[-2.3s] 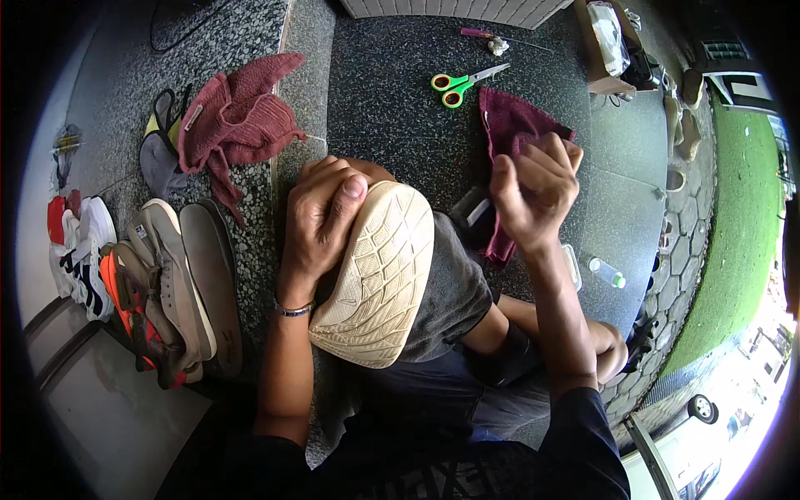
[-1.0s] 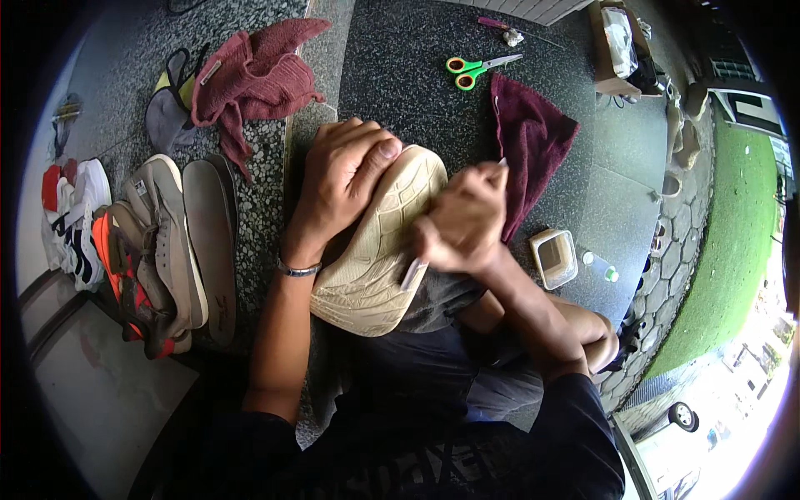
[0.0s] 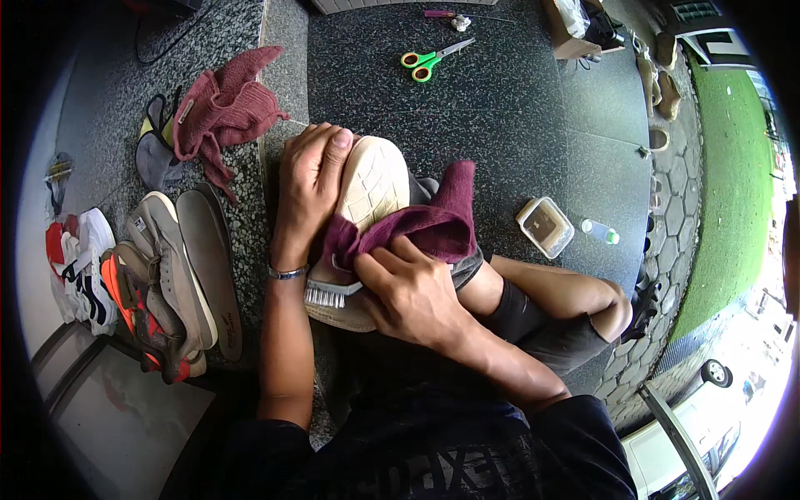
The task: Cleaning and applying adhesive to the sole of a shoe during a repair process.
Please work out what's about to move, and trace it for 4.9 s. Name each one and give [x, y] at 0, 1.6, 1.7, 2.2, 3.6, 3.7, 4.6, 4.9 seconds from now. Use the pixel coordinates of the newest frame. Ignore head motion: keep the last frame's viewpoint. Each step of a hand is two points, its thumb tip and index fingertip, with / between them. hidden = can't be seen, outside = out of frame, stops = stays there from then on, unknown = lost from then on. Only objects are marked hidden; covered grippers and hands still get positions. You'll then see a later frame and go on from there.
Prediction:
sneaker with cream sole: [365, 210] [344, 214] [341, 213] [354, 235] [369, 242] stops
small black scrubbing brush: [332, 292] [365, 321] [377, 301] [550, 181] [404, 243] [401, 243] [395, 276] [399, 248]
maroon wiping cloth: [422, 222] [414, 245] [422, 235] [469, 136] stops
left hand: [342, 131]/[342, 147] [309, 127]/[326, 139] [304, 125]/[326, 138] [343, 152]/[346, 133] [388, 148]/[377, 142] [387, 147]/[377, 141] [389, 146]/[376, 140] [385, 142]/[370, 133]
right hand: [369, 287]/[368, 265] [401, 314]/[381, 305] [415, 292]/[402, 279] [565, 210]/[566, 203] [401, 205]/[429, 213] [410, 188]/[438, 201] [412, 209]/[438, 219] [401, 215]/[430, 232]

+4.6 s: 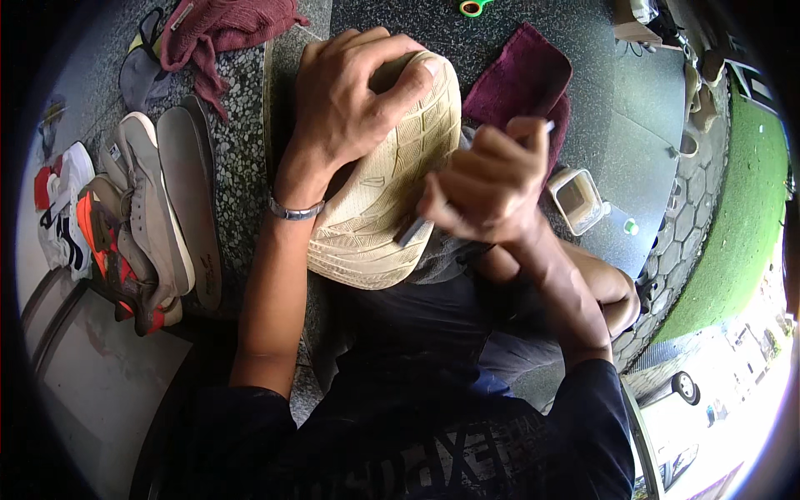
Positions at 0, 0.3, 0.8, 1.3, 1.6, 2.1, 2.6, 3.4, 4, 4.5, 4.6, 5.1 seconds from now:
sneaker with cream sole: [392, 182] [386, 184] [395, 179] [396, 178] [386, 172] [390, 174] [397, 190] [407, 195] stops
small black scrubbing brush: [416, 227] [427, 196] [581, 166] [582, 220] [588, 221] [590, 210] [592, 182] [455, 136] [442, 145] [421, 154] [449, 138] [431, 148]
left hand: [435, 72]/[416, 65] [431, 67]/[410, 55] [429, 55]/[420, 54] [407, 46]/[410, 52] [389, 38]/[398, 47] [392, 38]/[401, 48] [437, 52]/[422, 53] [446, 43]/[412, 74] [445, 45]/[409, 69] [446, 41]/[411, 65] [442, 41]/[406, 69] [444, 37]/[414, 55]
right hand: [449, 151]/[477, 169] [438, 156]/[466, 182] [599, 180]/[592, 186] [594, 228]/[598, 225] [601, 235]/[606, 230] [603, 225]/[606, 219] [613, 194]/[611, 189] [449, 96]/[487, 120] [460, 89]/[491, 115] [448, 88]/[482, 120] [447, 91]/[480, 120] [435, 94]/[477, 128]

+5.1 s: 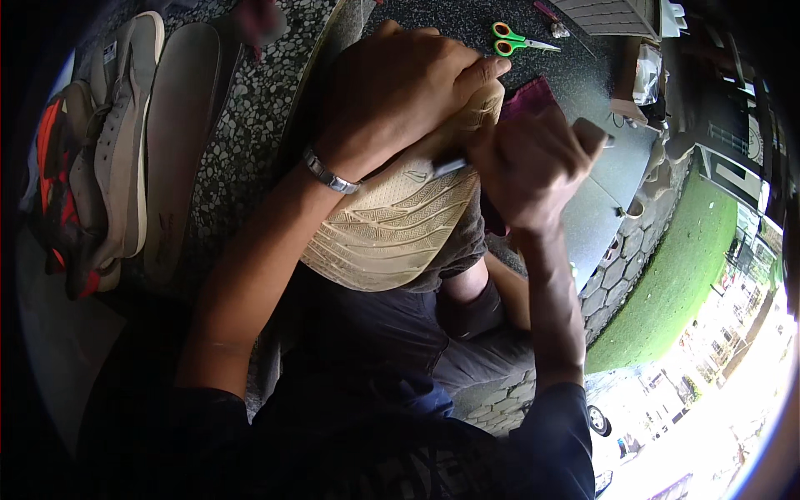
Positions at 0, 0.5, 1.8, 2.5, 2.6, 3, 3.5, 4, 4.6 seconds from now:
sneaker with cream sole: [402, 204] [395, 199] [399, 180] [410, 155] [370, 195] [375, 193] [414, 148] [386, 160] [363, 197]
small black scrubbing brush: [452, 165] [411, 217] [558, 121] [315, 203] [447, 146] [465, 57] [346, 189] [381, 255] [413, 98]
maroon wiping cloth: [530, 100] [530, 100] [512, 122] [412, 222] [449, 169] [483, 78] [406, 196] [398, 307] [441, 112]
left hand: [495, 72]/[453, 74] [494, 73]/[444, 76] [477, 51]/[438, 70] [464, 50]/[420, 67] [463, 45]/[420, 63] [444, 48]/[420, 61] [469, 54]/[430, 71] [438, 23]/[429, 50] [419, 44]/[412, 63]
right hand: [477, 119]/[497, 160] [456, 150]/[482, 195] [532, 123]/[535, 125] [361, 234]/[366, 220] [446, 190]/[437, 184] [448, 85]/[461, 99] [357, 222]/[378, 221] [407, 297]/[384, 300] [413, 130]/[428, 129]

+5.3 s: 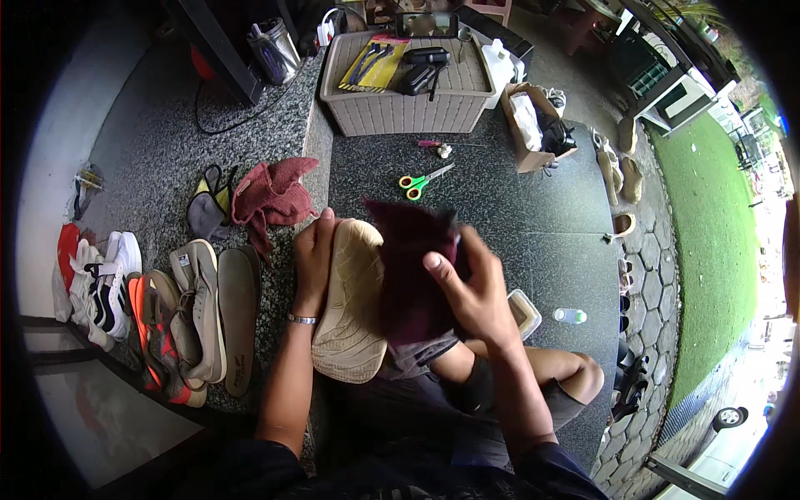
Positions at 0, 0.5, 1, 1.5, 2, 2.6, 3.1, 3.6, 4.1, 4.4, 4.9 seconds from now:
sneaker with cream sole: [352, 300] [289, 280] [397, 342] [343, 310] [361, 315] [363, 315] [365, 314] [374, 310] [372, 313] [365, 318] [340, 352]
small black scrubbing brush: [452, 232] [396, 314] [486, 308] [456, 273] [531, 310] [524, 318] [530, 330] [545, 317] [520, 310] [520, 319] [526, 313]
maroon wiping cloth: [412, 269] [487, 235] stops
left hand: [322, 212]/[344, 227] [178, 240]/[198, 219] [249, 328]/[250, 282] [332, 374]/[284, 313] [359, 374]/[315, 320] [364, 370]/[318, 324] [365, 369]/[317, 323] [373, 367]/[327, 319] [374, 369]/[326, 321] [364, 379]/[310, 327] [350, 408]/[286, 359]
right hand: [420, 267]/[438, 246] [382, 350]/[378, 314] [458, 352]/[447, 334] [439, 298]/[434, 287] [539, 326]/[540, 315] [539, 329]/[539, 327] [548, 340]/[547, 333] [564, 333]/[563, 326] [540, 323]/[539, 319] [545, 328]/[545, 323] [551, 321]/[545, 311]

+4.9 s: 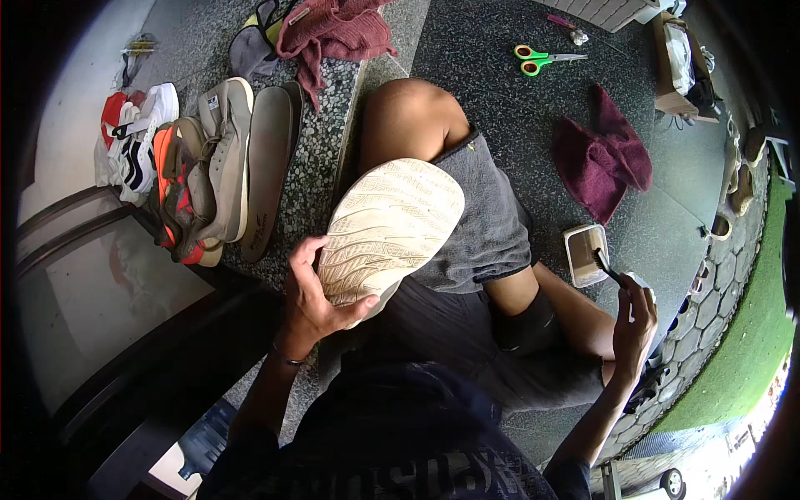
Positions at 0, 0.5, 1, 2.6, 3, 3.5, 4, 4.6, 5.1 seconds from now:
sneaker with cream sole: [388, 232] [400, 236] [417, 236] [420, 235] [423, 237] [412, 235] [396, 239] [401, 245] [413, 235]
small black scrubbing brush: [608, 267] [564, 228] [481, 216] [482, 245] [637, 136] [562, 151] [513, 247] [490, 243] [513, 192]
maroon wiping cloth: [601, 156] [601, 156] [601, 156] [601, 156] [601, 165] [512, 180] [463, 237] [464, 225] [489, 187]
left hand: [378, 303]/[318, 228] [383, 303]/[343, 224] [402, 299]/[359, 216] [407, 301]/[366, 220] [407, 298]/[367, 214] [403, 297]/[356, 208] [405, 297]/[353, 203] [405, 302]/[364, 210] [406, 295]/[360, 202]
right hand: [627, 292]/[626, 277] [588, 242]/[586, 231] [482, 186]/[503, 205] [501, 201]/[519, 226] [619, 142]/[642, 147] [544, 204]/[551, 172] [485, 280]/[497, 239] [482, 272]/[486, 228] [506, 236]/[512, 202]

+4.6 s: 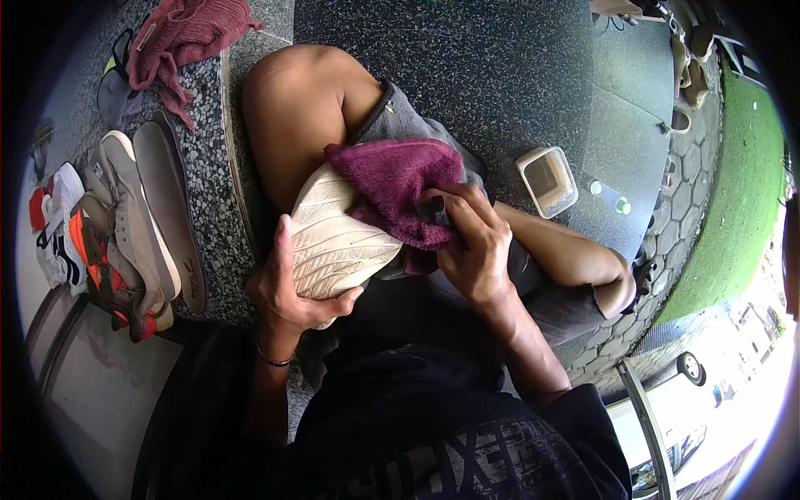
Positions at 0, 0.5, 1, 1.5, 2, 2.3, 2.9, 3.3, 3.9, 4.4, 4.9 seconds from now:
sneaker with cream sole: [335, 237] [344, 222] [327, 229] [340, 247] [337, 239] [336, 240] [334, 246] [339, 246] [355, 231] [364, 220] [367, 226]
small black scrubbing brush: [434, 204] [445, 139] [400, 263] [572, 60] [571, 193] [562, 180] [554, 186] [557, 191] [524, 162] [416, 164] [371, 168]
maroon wiping cloth: [400, 185] [415, 135] [387, 209] [449, 56] stops
left hand: [362, 297]/[280, 214] [360, 290]/[273, 208] [356, 281]/[278, 206] [268, 248]/[301, 215] [265, 242]/[297, 220] [268, 252]/[292, 223] [254, 258]/[289, 218] [285, 270]/[288, 229] [366, 262]/[309, 218] [375, 255]/[327, 215] [382, 253]/[335, 215]
right hand: [435, 237]/[424, 190] [450, 191]/[447, 151] [412, 278]/[391, 234] [561, 95]/[577, 63] [587, 204]/[583, 188] [576, 197]/[574, 184] [572, 202]/[570, 192] [580, 209]/[579, 206] [528, 177]/[534, 164] [402, 131]/[455, 145] [356, 135]/[389, 135]

